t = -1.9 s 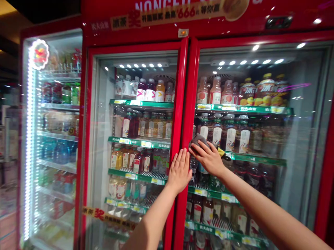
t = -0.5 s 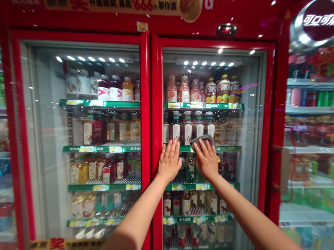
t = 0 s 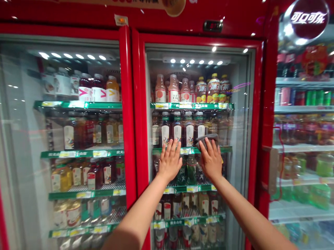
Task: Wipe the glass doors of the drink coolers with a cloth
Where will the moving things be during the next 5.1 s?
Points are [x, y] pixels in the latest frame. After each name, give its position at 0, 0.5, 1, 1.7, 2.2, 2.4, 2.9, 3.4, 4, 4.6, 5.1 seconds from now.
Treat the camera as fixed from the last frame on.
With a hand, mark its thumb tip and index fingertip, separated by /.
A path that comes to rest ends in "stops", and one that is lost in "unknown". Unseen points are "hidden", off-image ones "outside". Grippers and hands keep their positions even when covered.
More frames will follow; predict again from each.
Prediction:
gray cleaning cloth: [208, 141] [221, 140] [235, 139] [233, 141] [251, 142] [252, 131] [253, 135] [248, 139] [228, 149] [226, 158] [222, 158]
left hand: [181, 158]/[180, 142] [193, 156]/[191, 139] [192, 154]/[192, 139] [194, 153]/[198, 141] [195, 153]/[199, 141] unknown
right hand: [201, 154]/[196, 141] [212, 150]/[211, 136] [225, 148]/[227, 134] [229, 151]/[227, 138] [246, 146]/[252, 134] [249, 138]/[252, 126] [249, 142]/[252, 131] [239, 148]/[242, 137] [226, 158]/[222, 148] [225, 169]/[218, 163] [223, 169]/[213, 163]

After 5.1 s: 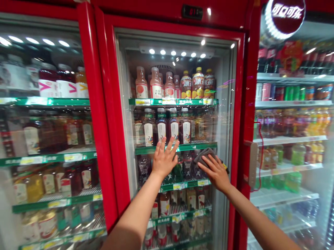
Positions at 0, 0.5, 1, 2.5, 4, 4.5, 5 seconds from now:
gray cleaning cloth: [205, 157] [197, 157] [182, 157] [144, 167] [123, 156] [120, 148] [129, 193]
left hand: [176, 156]/[179, 142] [169, 163]/[173, 147] [155, 173]/[159, 158] [127, 193]/[120, 173] [117, 204]/[107, 185] [118, 199]/[108, 179] [119, 217]/[107, 195]
right hand: [206, 168]/[196, 162] [200, 167]/[187, 162] [184, 168]/[172, 163] [145, 179]/[130, 175] [125, 174]/[108, 169] [122, 163]/[106, 156] [127, 206]/[113, 204]

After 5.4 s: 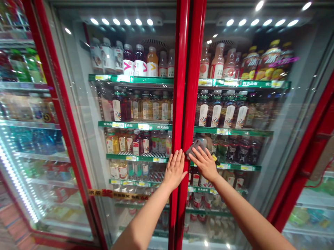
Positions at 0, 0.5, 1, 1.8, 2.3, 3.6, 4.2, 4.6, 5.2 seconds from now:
gray cleaning cloth: [197, 148] [207, 139] [216, 144] [229, 133] [242, 134] [281, 150] [297, 155] [298, 161] [289, 174]
left hand: [187, 171]/[184, 153] [191, 165]/[190, 147] [194, 161]/[194, 145] [210, 158]/[213, 141] [220, 156]/[224, 139] [240, 157]/[243, 140] [244, 157]/[246, 139] stops
right hand: [197, 160]/[188, 154] [201, 149]/[197, 139] [209, 153]/[206, 143] [226, 146]/[219, 136] [241, 147]/[233, 136] [270, 158]/[276, 144] [290, 162]/[296, 149] [290, 166]/[297, 153] [283, 179]/[289, 165]

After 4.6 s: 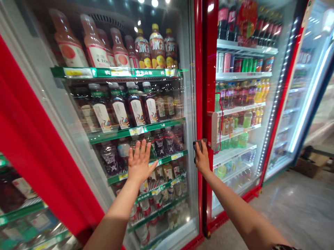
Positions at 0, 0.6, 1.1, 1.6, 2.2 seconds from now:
gray cleaning cloth: [200, 146] [200, 158] [193, 156] [187, 161] [189, 157]
right hand: [199, 151]/[197, 140] [198, 164]/[197, 152] [193, 164]/[186, 156] [188, 168]/[178, 161] [189, 165]/[180, 158]

